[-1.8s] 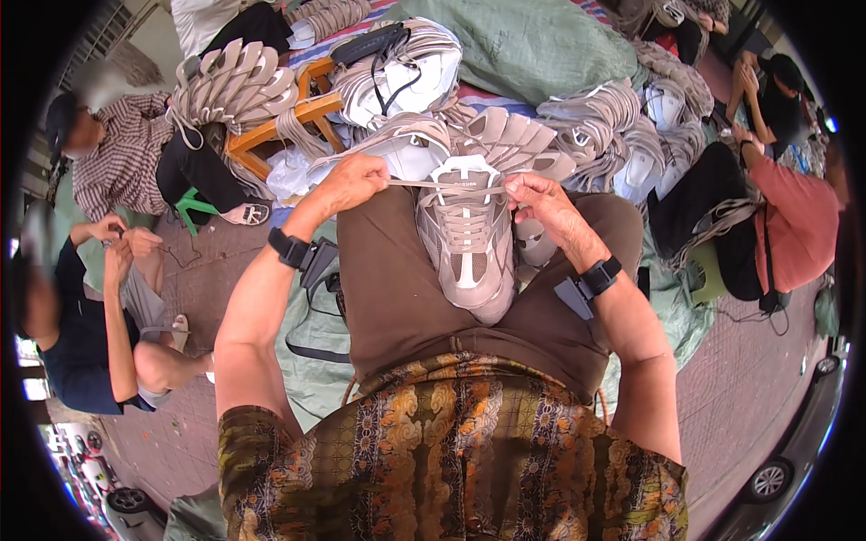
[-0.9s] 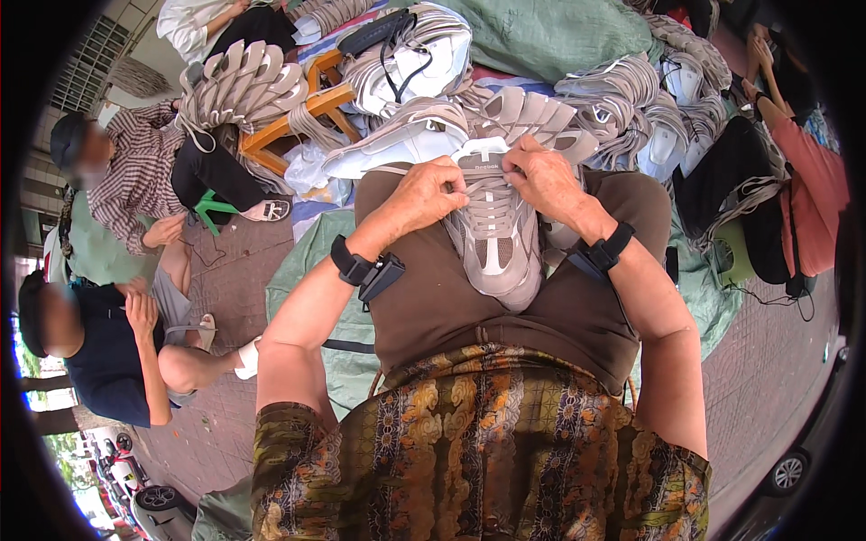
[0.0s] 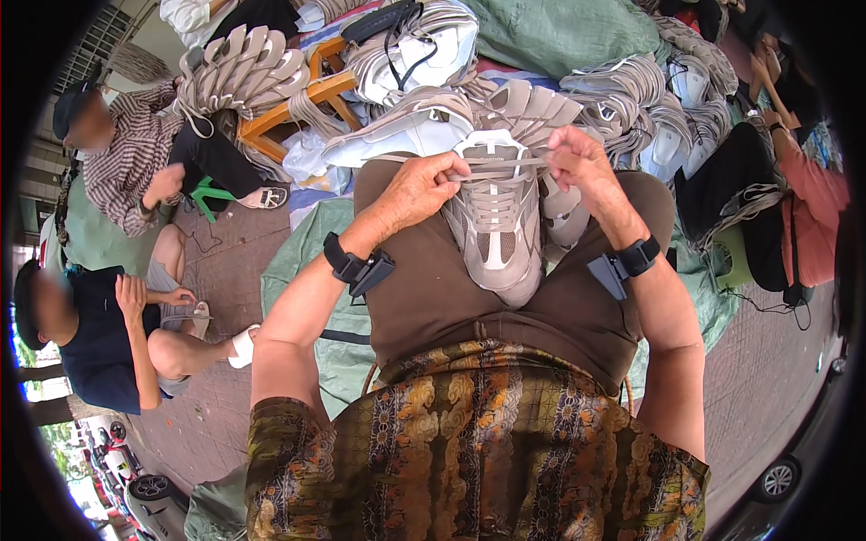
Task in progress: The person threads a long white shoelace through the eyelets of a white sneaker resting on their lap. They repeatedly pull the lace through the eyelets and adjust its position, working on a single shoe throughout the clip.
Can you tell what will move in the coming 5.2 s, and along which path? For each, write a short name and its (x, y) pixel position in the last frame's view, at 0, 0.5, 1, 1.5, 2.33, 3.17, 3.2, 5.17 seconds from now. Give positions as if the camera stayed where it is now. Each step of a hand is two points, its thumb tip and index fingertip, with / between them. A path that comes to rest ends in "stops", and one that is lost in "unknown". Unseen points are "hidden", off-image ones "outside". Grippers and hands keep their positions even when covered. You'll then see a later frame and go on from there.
unlaced beige and white sneaker upper: (402, 128) (402, 128) (402, 128) (402, 128) (402, 128) (405, 127) (412, 119) (494, 226)
stack of white-lined sneaker uppers: (415, 133) (415, 133) (415, 133) (415, 133) (415, 133) (415, 133) (415, 133) (413, 111)
left hand: (455, 187)/(464, 176) (460, 181)/(468, 170) (441, 168)/(448, 153) (425, 168)/(425, 169) (445, 162)/(461, 147) (359, 129)/(362, 123) (359, 126)/(363, 121) (345, 99)/(340, 86)
right hand: (551, 157)/(552, 148) (600, 131)/(599, 126) (540, 196)/(545, 185) (527, 173)/(532, 170) (536, 169)/(533, 158) (537, 252)/(512, 216) (544, 243)/(520, 204) (502, 183)/(498, 169)

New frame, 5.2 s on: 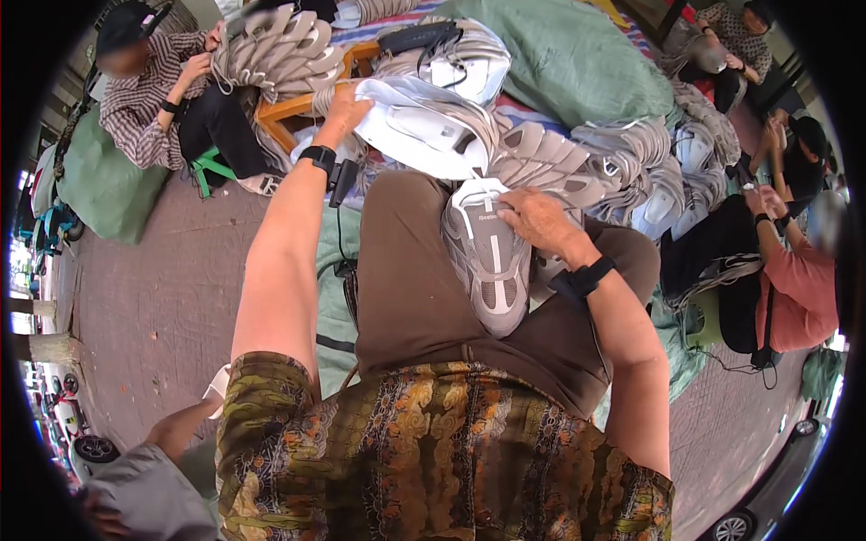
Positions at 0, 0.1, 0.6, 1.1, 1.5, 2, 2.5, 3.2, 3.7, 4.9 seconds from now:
stack of white-lined sneaker uppers: (426, 130) (406, 144) (412, 138) stops
left hand: (366, 104)/(364, 90) (346, 139)/(344, 127) (361, 152)/(361, 125) (422, 239)/(432, 230) (400, 225)/(406, 211) (391, 224)/(394, 210) (397, 227)/(398, 215) (405, 240)/(411, 229) (410, 243)/(416, 231) (569, 325)/(591, 285)
right hand: (502, 215)/(500, 201) (501, 217)/(500, 203) (581, 212)/(577, 205) (649, 301)/(649, 299) (590, 354)/(587, 356) (578, 321)/(578, 320) (577, 304)/(578, 301) (565, 303)/(567, 299) (577, 296)/(578, 296) (588, 320)/(581, 307)

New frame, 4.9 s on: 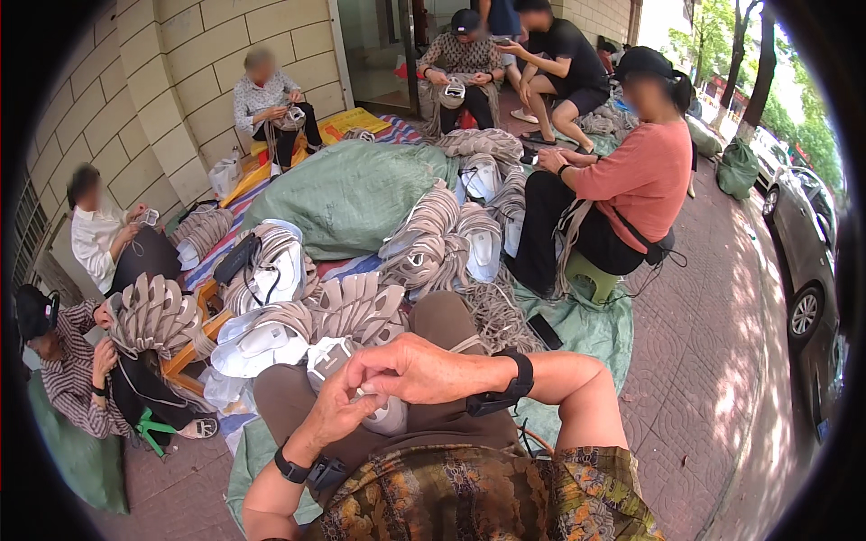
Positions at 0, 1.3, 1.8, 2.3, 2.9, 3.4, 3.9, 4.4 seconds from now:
long flat beige shoelace: (368, 387) (370, 342) (355, 378) (335, 412) (365, 408) (368, 399) (350, 397) (347, 380)
left hand: (386, 396)/(385, 363) (186, 414)/(189, 415) (192, 445)/(194, 445) (170, 475)/(171, 474) (258, 433)/(257, 419) (367, 414)/(373, 405) (294, 441)/(301, 441) (219, 451)/(219, 450)
right hand: (372, 386)/(359, 382) (552, 237)/(551, 232) (510, 276)/(511, 273) (487, 309)/(482, 303) (455, 324)/(455, 317) (395, 395)/(391, 388) (432, 352)/(428, 348) (500, 302)/(498, 297)

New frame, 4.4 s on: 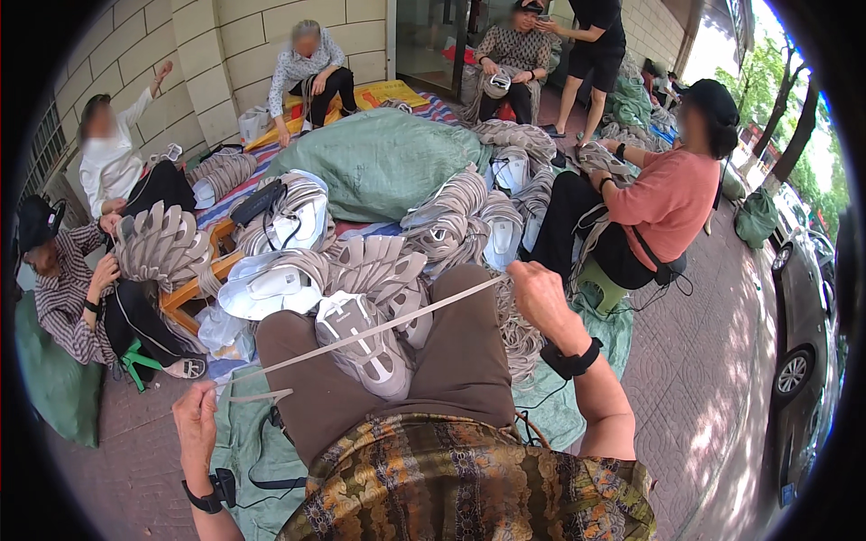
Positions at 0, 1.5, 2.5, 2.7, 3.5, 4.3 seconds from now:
long flat beige shoelace: (363, 334) (400, 387) (391, 404) (391, 403) (391, 405) (385, 408)
left hand: (211, 391)/(210, 390) (158, 431)/(156, 423) (357, 353)/(340, 326) (356, 354)/(346, 327) (356, 351)/(348, 332) (352, 344)/(350, 331)
right hand: (521, 285)/(520, 279) (632, 255)/(626, 250) (384, 342)/(383, 339) (385, 340)/(382, 338) stops

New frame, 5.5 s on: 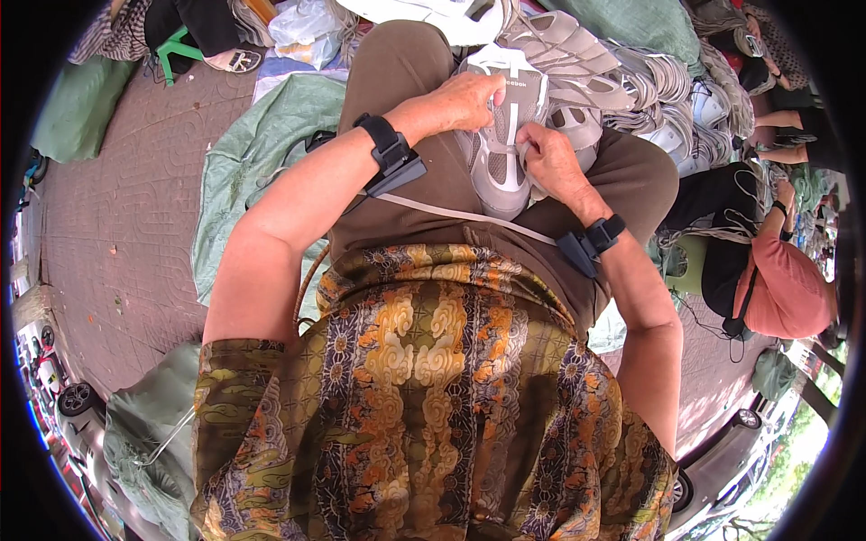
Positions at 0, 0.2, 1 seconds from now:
left hand: (487, 117)/(494, 101) (488, 118)/(494, 102) (490, 134)/(493, 125)

